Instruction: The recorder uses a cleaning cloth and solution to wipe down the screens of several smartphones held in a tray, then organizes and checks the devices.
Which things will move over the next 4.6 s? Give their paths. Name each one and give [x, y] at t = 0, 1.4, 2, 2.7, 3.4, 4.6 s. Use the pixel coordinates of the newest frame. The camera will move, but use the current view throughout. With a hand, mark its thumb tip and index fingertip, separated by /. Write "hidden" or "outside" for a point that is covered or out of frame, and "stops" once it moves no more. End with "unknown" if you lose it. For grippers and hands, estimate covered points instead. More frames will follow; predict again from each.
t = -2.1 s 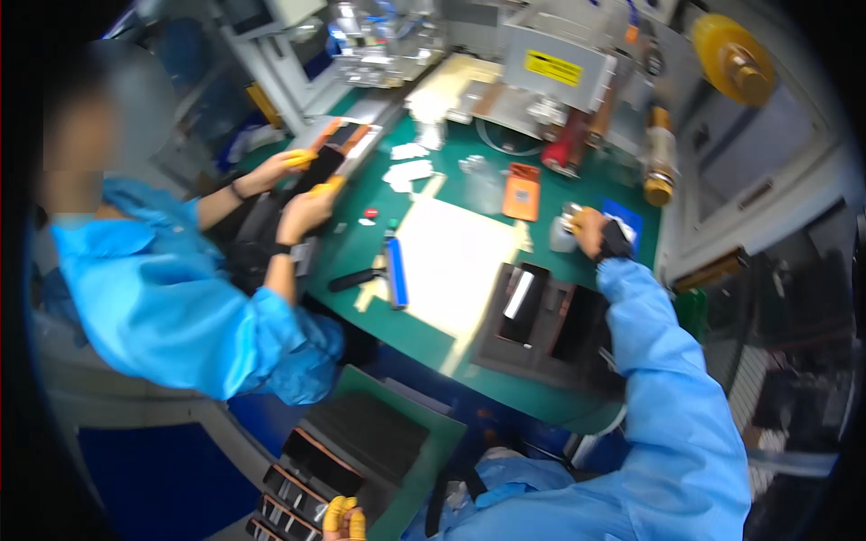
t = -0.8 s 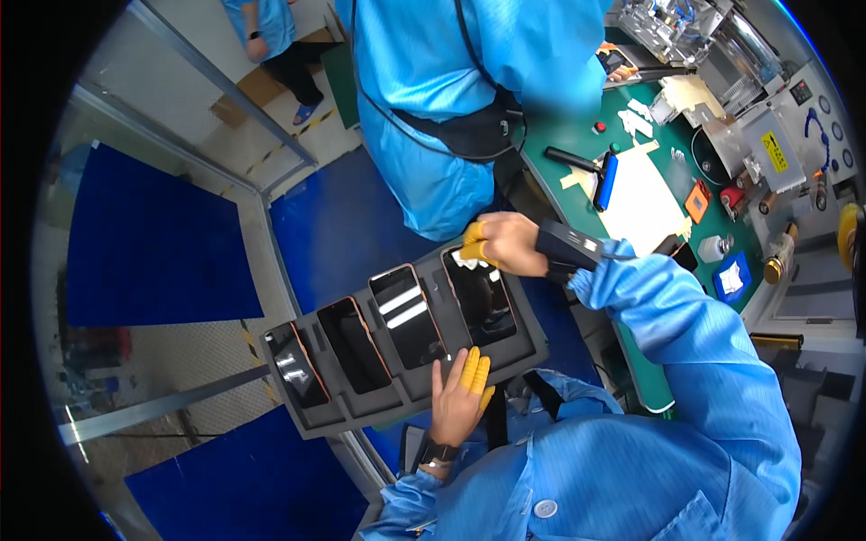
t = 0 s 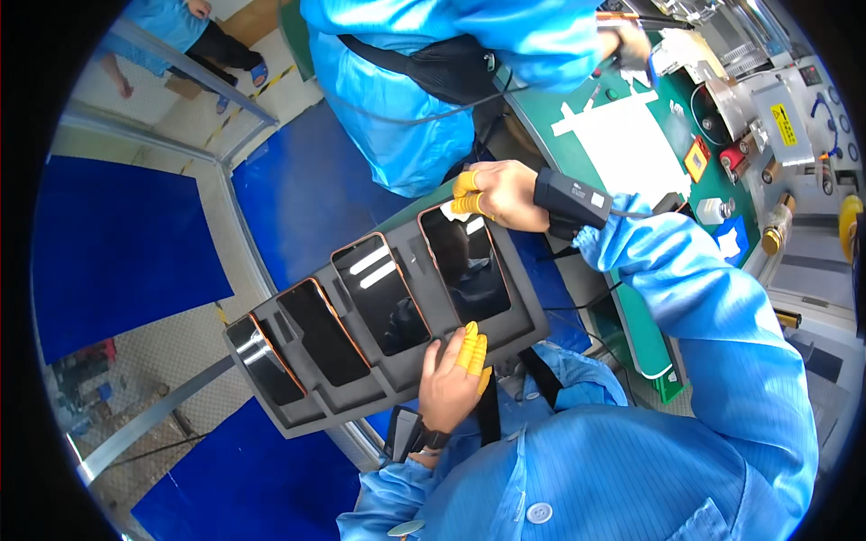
small white cleaning cloth: [453, 211] [464, 328] [425, 274] [399, 311] [340, 235] [420, 353]
left hand: [486, 369]/[480, 340] [485, 372]/[473, 353] [491, 373]/[481, 345] [439, 392]/[410, 362] [440, 389]/[410, 362] [443, 386]/[410, 361]
right hand: [481, 213]/[463, 212] [487, 334]/[471, 327] [446, 269]/[441, 260] [425, 319]/[416, 312] [357, 247]/[341, 237] [451, 359]/[439, 352]

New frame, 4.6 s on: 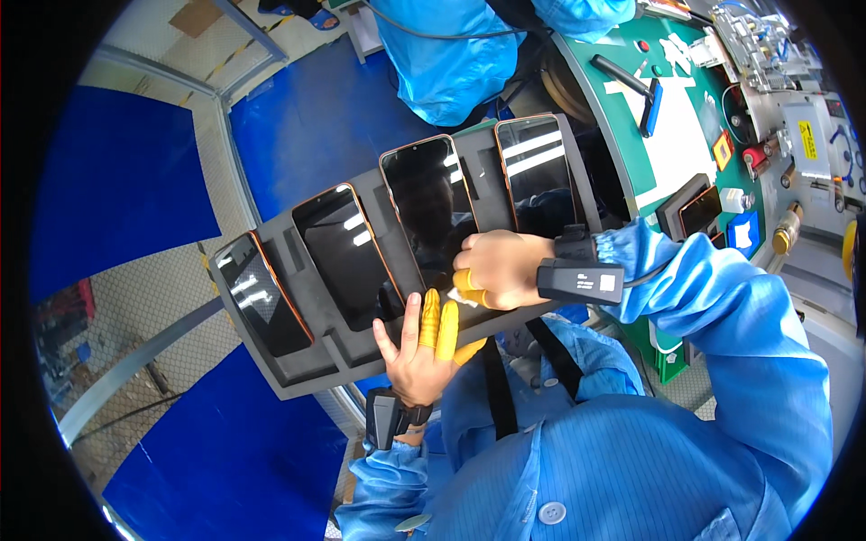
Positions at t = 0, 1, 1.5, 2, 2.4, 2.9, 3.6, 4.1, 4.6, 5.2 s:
small white cleaning cloth: [460, 296] [318, 218] [386, 282] [308, 203] [310, 207] [404, 324] [233, 263] [261, 247] [321, 340] [283, 278]
orange-edged phone with bare screen: [262, 296] [262, 296] [262, 296] [262, 296] [262, 296] [262, 296] [262, 296] [262, 296] [262, 296] [245, 246]
left hand: [476, 339]/[443, 306] [414, 363]/[378, 333] [416, 361]/[378, 330] [416, 361]/[380, 336] [420, 362]/[382, 331] [422, 360]/[381, 335] [372, 383]/[323, 355] [357, 380]/[321, 365] [359, 384]/[330, 355] [352, 382]/[310, 327]
right hand: [496, 305]/[483, 296] [344, 202]/[333, 202] [426, 284]/[416, 285] [334, 212]/[323, 202] [340, 222]/[333, 217] [430, 325]/[423, 314] [253, 251]/[243, 252] [279, 238]/[265, 239] [345, 340]/[321, 337] [303, 276]/[288, 273]

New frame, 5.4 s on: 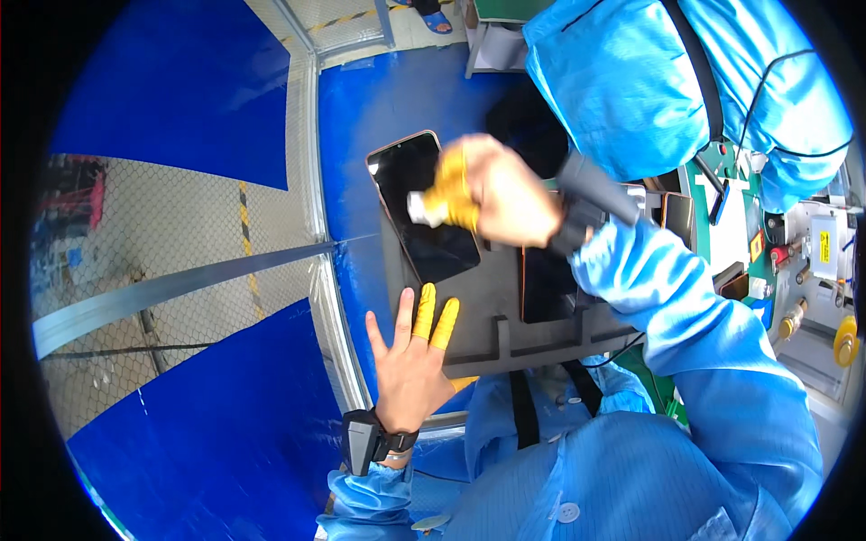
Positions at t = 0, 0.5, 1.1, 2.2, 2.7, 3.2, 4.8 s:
small white cleaning cloth: [421, 208] [440, 195] [448, 268] [420, 295] [481, 322] [412, 199] [641, 340]
orange-edged phone with bare screen: [424, 208] [447, 251] stops
left hand: [471, 373]/[452, 307] [463, 380]/[446, 339] [465, 377]/[442, 341] [471, 372]/[452, 341] [470, 373]/[444, 334] [461, 376]/[430, 333] [634, 354]/[636, 330]
right hand: [445, 210]/[431, 204] [458, 204]/[445, 191] [485, 288]/[472, 274] [436, 302]/[430, 294] [503, 329]/[499, 320] [435, 207]/[433, 204] [649, 342]/[636, 323]

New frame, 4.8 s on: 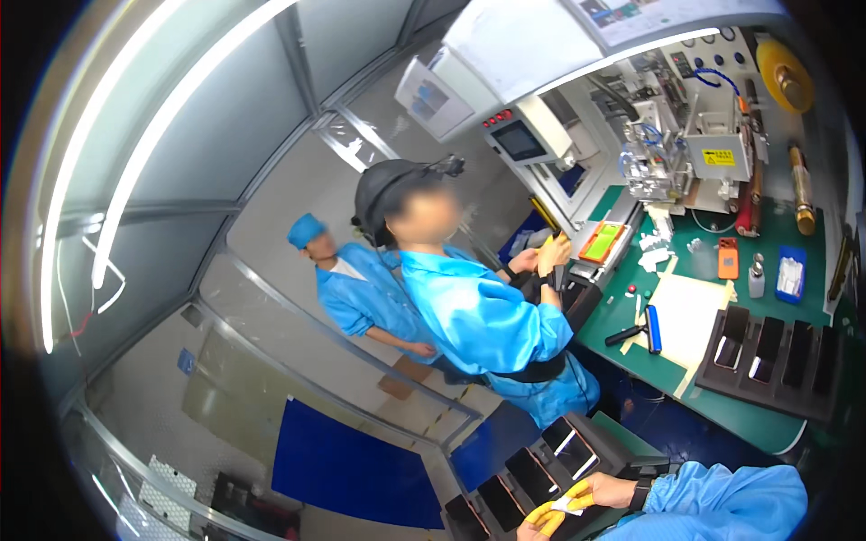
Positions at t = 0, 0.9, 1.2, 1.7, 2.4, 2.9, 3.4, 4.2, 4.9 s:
small white cleaning cloth: [567, 506] [596, 491] [614, 476] [629, 462] [624, 454] [621, 449] [598, 464] [573, 477] [603, 439]
left hand: [556, 516]/[554, 505] [588, 498]/[588, 484] [522, 486]/[501, 456] outside/[283, 459] outside/[309, 478] outside/[296, 506] [367, 479]/[363, 413] outside outside
right hand: [567, 505]/[558, 500] [591, 498]/[586, 492] [613, 484]/[608, 473] [628, 469]/[624, 461] [625, 480]/[622, 477] [618, 453]/[616, 445] [597, 469]/[592, 463] [572, 482]/[570, 476] [599, 441]/[598, 436]

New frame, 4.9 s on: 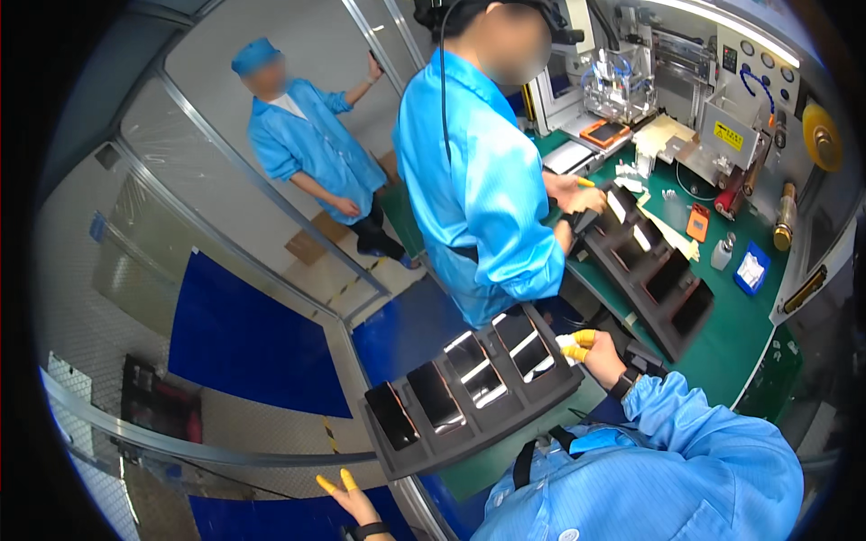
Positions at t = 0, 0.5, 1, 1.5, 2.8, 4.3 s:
small white cleaning cloth: [568, 348] [561, 351] [555, 345] [697, 353] [657, 333] hidden
black foam tray of phones: [471, 390] [470, 395] [468, 388] [614, 346] [722, 340] [722, 340]
orange-edged phone with bare screen: [392, 415] [399, 425] [398, 423] [512, 349] [696, 299] [696, 299]
orange smartphone: hidden hidden hidden hidden [498, 378] [476, 375]
left hand: [343, 472]/[316, 476] [383, 459]/[392, 460] [393, 460]/[384, 458] [483, 397]/[462, 382] [596, 380]/[592, 354] [476, 395]/[466, 375]
right hand: [564, 349]/[562, 343] [556, 353]/[556, 347] [548, 351]/[549, 344] [692, 354]/[693, 348] [657, 338]/[655, 329] [539, 349]/[537, 343]

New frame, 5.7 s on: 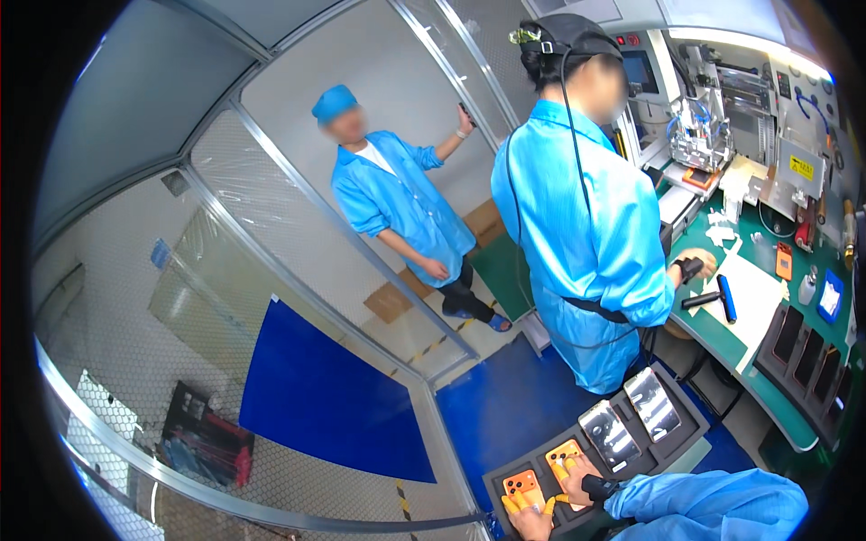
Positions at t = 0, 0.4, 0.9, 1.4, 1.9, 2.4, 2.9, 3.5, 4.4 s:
small white cleaning cloth: hidden hidden [583, 445] [586, 455] [591, 475] [596, 499] [601, 527] hidden hidden
orange smartphone: [570, 471] [595, 456] [566, 457] [565, 464] [560, 457] [560, 457] [560, 457] [560, 457] hidden
clear screen film with label: hidden hidden [567, 457] [569, 465] [569, 465] [567, 467] [573, 506] [644, 410] [648, 409]
clear screen film with label: hidden hidden [520, 494] [526, 492] [529, 491] [528, 491] [519, 530] [607, 454] [613, 443]
left hand: [550, 498]/[514, 490] [535, 507]/[513, 496] [508, 498]/[497, 484] [517, 496]/[506, 482] [515, 471]/[502, 454] [517, 472]/[517, 463] outside [601, 427]/[600, 424] [602, 415]/[603, 405]
right hand: [561, 494]/[564, 478] [593, 467]/[593, 443] [575, 455]/[574, 434] [587, 461]/[579, 439] [570, 438]/[575, 427] [573, 437]/[575, 434] [590, 538]/[586, 532] [649, 381]/[651, 375] [652, 385]/[652, 383]

